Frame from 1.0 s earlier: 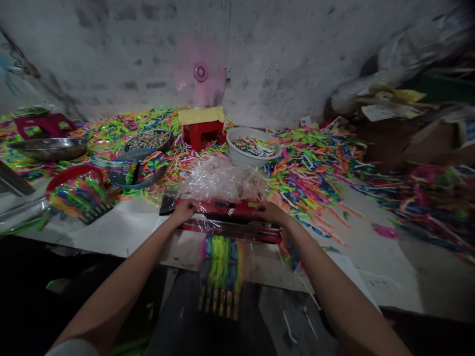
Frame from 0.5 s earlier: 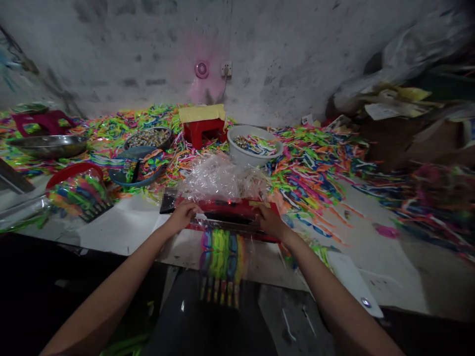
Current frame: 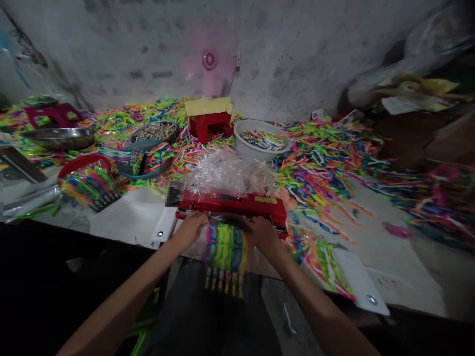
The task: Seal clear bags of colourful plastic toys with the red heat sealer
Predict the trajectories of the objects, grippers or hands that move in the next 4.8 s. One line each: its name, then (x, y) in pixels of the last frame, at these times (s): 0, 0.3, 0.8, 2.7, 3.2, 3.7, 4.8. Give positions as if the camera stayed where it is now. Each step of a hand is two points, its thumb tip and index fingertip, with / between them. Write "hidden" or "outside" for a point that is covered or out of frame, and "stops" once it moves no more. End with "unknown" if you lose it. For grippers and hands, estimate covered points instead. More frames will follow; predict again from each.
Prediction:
clear bag of green, blue and pink toys: (226, 256) (226, 256) (226, 255) (224, 260) (220, 254) (168, 243) (123, 212)
red heat sealer: (233, 211) (233, 212) (235, 214) (231, 256) stops
left hand: (203, 222)/(213, 218) (202, 210)/(208, 212) (203, 203)/(206, 208) unknown
right hand: (253, 230)/(243, 217) (251, 230)/(243, 217) (251, 229)/(242, 217) (255, 268)/(252, 264) unknown

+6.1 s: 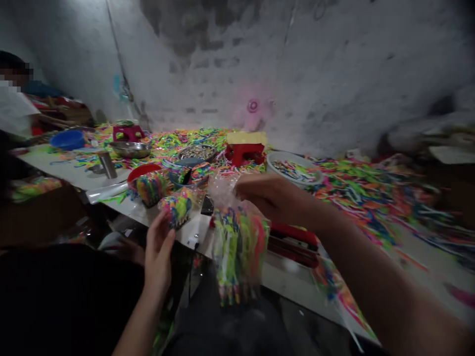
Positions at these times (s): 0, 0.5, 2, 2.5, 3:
clear bag of multicoloured toys with white label: (239, 249) (277, 314) (275, 330) (249, 310) (245, 305)
left hand: (177, 230)/(168, 214) (238, 244)/(235, 248) (232, 270)/(212, 278) (227, 304)/(201, 293) (210, 288)/(190, 282)

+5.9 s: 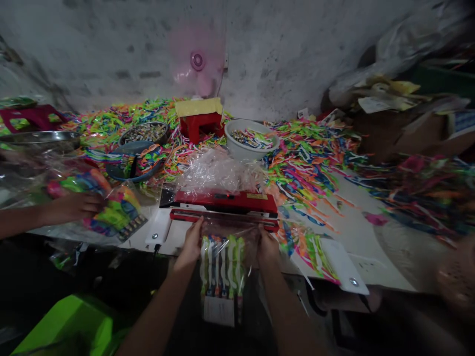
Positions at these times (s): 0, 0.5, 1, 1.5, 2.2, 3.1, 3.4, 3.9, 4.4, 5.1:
clear bag of multicoloured toys with white label: (223, 272) (219, 268) (223, 261) (223, 262) (224, 263) (222, 258) stops
left hand: (204, 218)/(202, 222) (196, 221)/(191, 225) (199, 221)/(196, 222) (201, 203)/(192, 201) (199, 199)/(202, 199) (195, 197)/(200, 198) (193, 220)/(207, 210) (195, 224)/(207, 220) (199, 209)/(201, 211) (199, 205)/(201, 207)

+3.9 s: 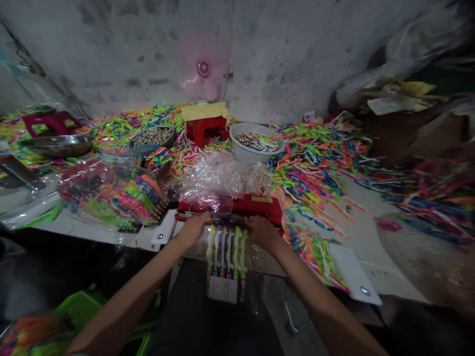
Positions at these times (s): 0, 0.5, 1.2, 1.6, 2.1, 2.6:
left hand: (200, 225)/(211, 221) (204, 210)/(206, 213) (203, 206)/(205, 209) (207, 214)/(208, 204) (230, 271)/(232, 250) (225, 284)/(225, 258)
right hand: (252, 232)/(244, 222) (251, 228)/(245, 224) (250, 228)/(245, 227) (251, 230)/(246, 227) (252, 229)/(246, 225) (237, 160)/(231, 153)

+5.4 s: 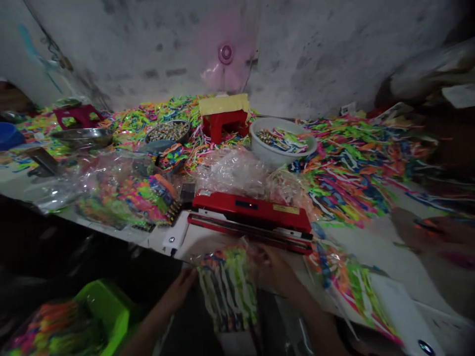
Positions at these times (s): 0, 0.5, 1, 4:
clear bag of multicoloured toys with white label: (227, 290) (205, 273) (179, 253) (205, 257)

